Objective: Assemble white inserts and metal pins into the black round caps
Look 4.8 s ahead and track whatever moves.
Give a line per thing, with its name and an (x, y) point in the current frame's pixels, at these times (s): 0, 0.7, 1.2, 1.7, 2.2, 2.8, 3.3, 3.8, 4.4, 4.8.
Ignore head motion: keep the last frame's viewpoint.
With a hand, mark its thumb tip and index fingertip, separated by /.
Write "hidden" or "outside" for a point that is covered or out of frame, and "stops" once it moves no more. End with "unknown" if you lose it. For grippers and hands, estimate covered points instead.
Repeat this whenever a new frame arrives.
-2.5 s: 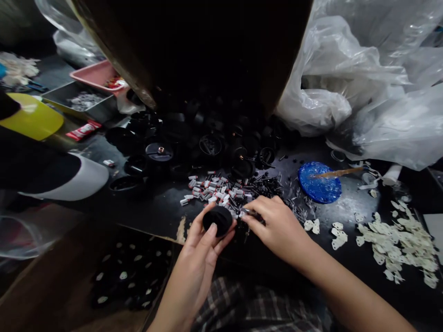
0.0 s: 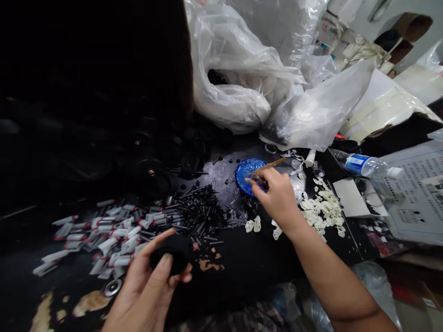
black round cap: (172, 255) (187, 253) (188, 264) (190, 275) (183, 261) (185, 262) (191, 271) (192, 284) (176, 269) (166, 267)
small flathead screwdriver: (260, 183) (237, 233) (236, 252) (232, 239) (226, 248) (231, 258) (228, 266) (231, 262) (221, 264) (220, 267)
white insert with red ring and spring: (248, 181) (204, 239) (205, 255) hidden hidden hidden hidden hidden hidden hidden
small black pin: hidden hidden hidden hidden (210, 251) (206, 252) (197, 264) hidden hidden hidden
left hand: (174, 250)/(170, 232) (185, 248)/(190, 239) (182, 261)/(183, 248) (185, 270)/(191, 256) (178, 260)/(181, 244) (184, 256)/(188, 249) (183, 265)/(189, 253) (187, 272)/(194, 259) (173, 260)/(180, 253) (161, 261)/(169, 258)
right hand: (251, 181)/(254, 182) (212, 238)/(214, 239) (207, 262)/(206, 253) (219, 244)/(216, 249) (216, 245)/(220, 248) (212, 254)/(211, 251) (207, 266)/(202, 262) (203, 286)/(209, 281) (215, 276)/(203, 262) (205, 292)/(202, 271)

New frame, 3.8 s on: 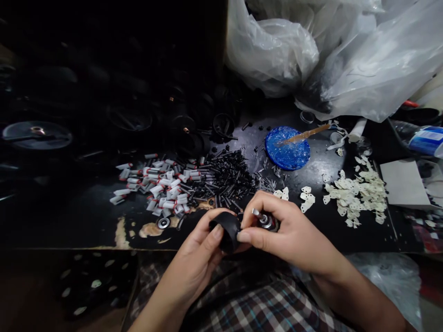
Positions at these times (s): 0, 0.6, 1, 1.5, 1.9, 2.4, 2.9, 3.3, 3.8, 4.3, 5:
black round cap: (226, 231) (211, 217) (203, 213) (209, 221) (207, 211) (205, 198) (221, 216) (223, 210) (237, 211) (236, 208) (234, 204)
small flathead screwdriver: (264, 219) (252, 220) (253, 222) (248, 223) (258, 246) (261, 197) (255, 200) (265, 211) (256, 222) (312, 205) (275, 208)
thin metal pin: hidden hidden hidden hidden hidden hidden hidden (244, 210) (240, 213) (237, 209) (232, 203)
left hand: (222, 221)/(226, 212) (209, 209)/(214, 206) (199, 208)/(205, 207) (206, 213)/(209, 205) unknown
right hand: (238, 234)/(244, 231) (246, 229)/(236, 216) (239, 239)/(236, 223) (240, 233)/(232, 224) (253, 248)/(246, 261) (265, 197)/(258, 198) (257, 199)/(258, 204) (248, 210)/(250, 214) (249, 211)/(248, 216) (296, 201)/(287, 196) (265, 206)/(269, 207)

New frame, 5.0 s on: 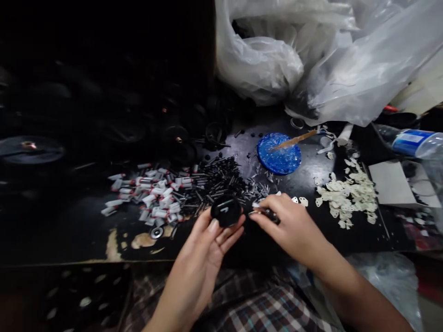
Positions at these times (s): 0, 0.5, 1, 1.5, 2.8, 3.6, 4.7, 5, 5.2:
black round cap: (226, 210) (214, 208) (210, 206) (221, 219) (227, 217) (227, 218) (169, 272) hidden hidden
small flathead screwdriver: (267, 213) (248, 224) (267, 218) (264, 239) (243, 235) (247, 236) (246, 273) (220, 228) (226, 227)
thin metal pin: (224, 209) (213, 207) (207, 204) (220, 218) hidden hidden hidden hidden hidden
flat off-white plate with holes: (255, 206) (229, 222) (257, 235) (257, 241) (230, 223) (231, 224) (174, 278) hidden hidden
left hand: (215, 216)/(222, 206) (207, 215)/(217, 206) (205, 214)/(205, 208) (214, 223)/(220, 216) (221, 224)/(217, 215) (222, 227)/(219, 210) (158, 271)/(166, 254) (51, 297)/(35, 273) (178, 175)/(181, 163)
right hand: (257, 211)/(261, 212) (237, 225)/(234, 222) (253, 217)/(247, 219) (260, 239)/(258, 237) (237, 229)/(230, 228) (239, 230)/(233, 231) (216, 265)/(207, 266) (211, 236)/(194, 234) (220, 233)/(197, 229)

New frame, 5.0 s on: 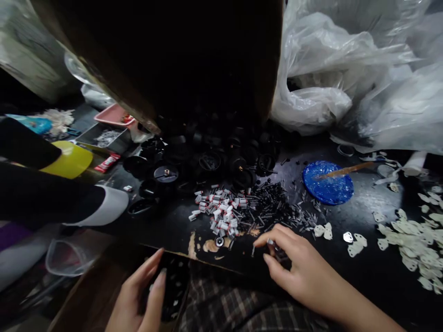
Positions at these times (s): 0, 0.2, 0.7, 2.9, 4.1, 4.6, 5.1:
black round cap: hidden hidden (256, 240) (207, 239) (254, 241) (254, 237) (255, 232)
small flathead screwdriver: (277, 250) (283, 249) (284, 238) (239, 211) (296, 236) (345, 183) (357, 195)
white insert with red ring and spring: hidden hidden hidden hidden (281, 235) (335, 180) (327, 186)
left hand: (168, 273)/(161, 254) (244, 199)/(246, 189) (251, 262)/(256, 242) (206, 240)/(207, 227) (252, 240)/(248, 224) unknown
right hand: (269, 255)/(257, 250) (277, 255)/(260, 246) (263, 239)/(265, 236) (239, 214)/(237, 214) (290, 229)/(294, 228) (339, 180)/(340, 180) (334, 187)/(335, 191)

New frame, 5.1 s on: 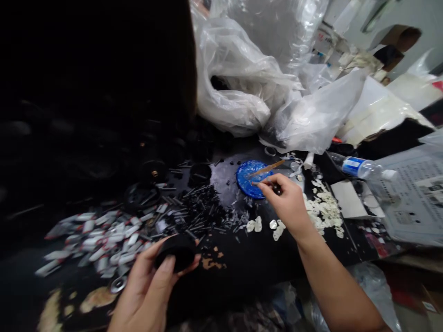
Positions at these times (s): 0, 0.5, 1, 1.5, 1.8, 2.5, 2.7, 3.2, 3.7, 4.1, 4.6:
black round cap: (176, 253) (186, 254) (190, 281) (163, 283) (157, 276) (166, 278) (182, 283) (183, 293) (169, 282) (173, 288) (170, 282)
small flathead screwdriver: (276, 188) (236, 229) (230, 262) (222, 242) (214, 256) (221, 264) (218, 268) (222, 271) (214, 271) (208, 282) (224, 272)
white insert with red ring and spring: (255, 184) (204, 237) (203, 277) hidden hidden hidden hidden hidden hidden hidden hidden
small black pin: hidden hidden hidden hidden (194, 262) (193, 262) (188, 271) hidden hidden hidden hidden
left hand: (175, 252)/(174, 237) (182, 250)/(196, 240) (182, 277)/(193, 261) (159, 276)/(169, 265) (157, 272)/(166, 257) (166, 272)/(171, 258) (173, 279)/(178, 264) (181, 281)/(189, 271) (165, 276)/(172, 264) (170, 282)/(176, 267) (166, 274)/(174, 263)
right hand: (260, 184)/(262, 188) (212, 234)/(216, 237) (204, 285)/(202, 278) (208, 247)/(210, 249) (198, 260)/(203, 257) (198, 266)/(196, 264) (194, 273)/(192, 271) (195, 291)/(199, 286) (209, 288)/(194, 275) (198, 300)/(192, 286) (219, 293)/(209, 275)

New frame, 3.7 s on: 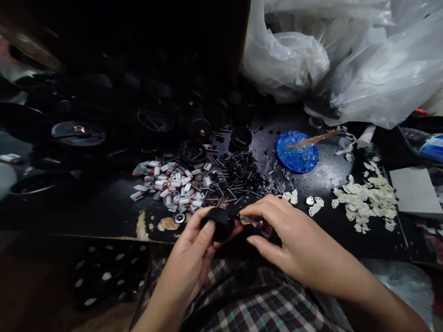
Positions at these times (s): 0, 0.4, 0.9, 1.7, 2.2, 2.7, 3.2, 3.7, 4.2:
black round cap: (218, 224) (221, 229) (218, 224) (222, 220) (224, 217) (224, 217) (225, 215) (241, 212) (245, 213)
small flathead screwdriver: (257, 224) (250, 231) (266, 227) (262, 256) (258, 197) (254, 198) (270, 212) (256, 223) (330, 208)
right hand: (253, 236)/(241, 223) (244, 242)/(237, 231) (261, 243)/(253, 226) (260, 250)/(255, 263) (260, 198)/(262, 202) (257, 200)/(259, 204) (250, 212)/(255, 215) (253, 214)/(250, 219) (315, 206)/(311, 200)

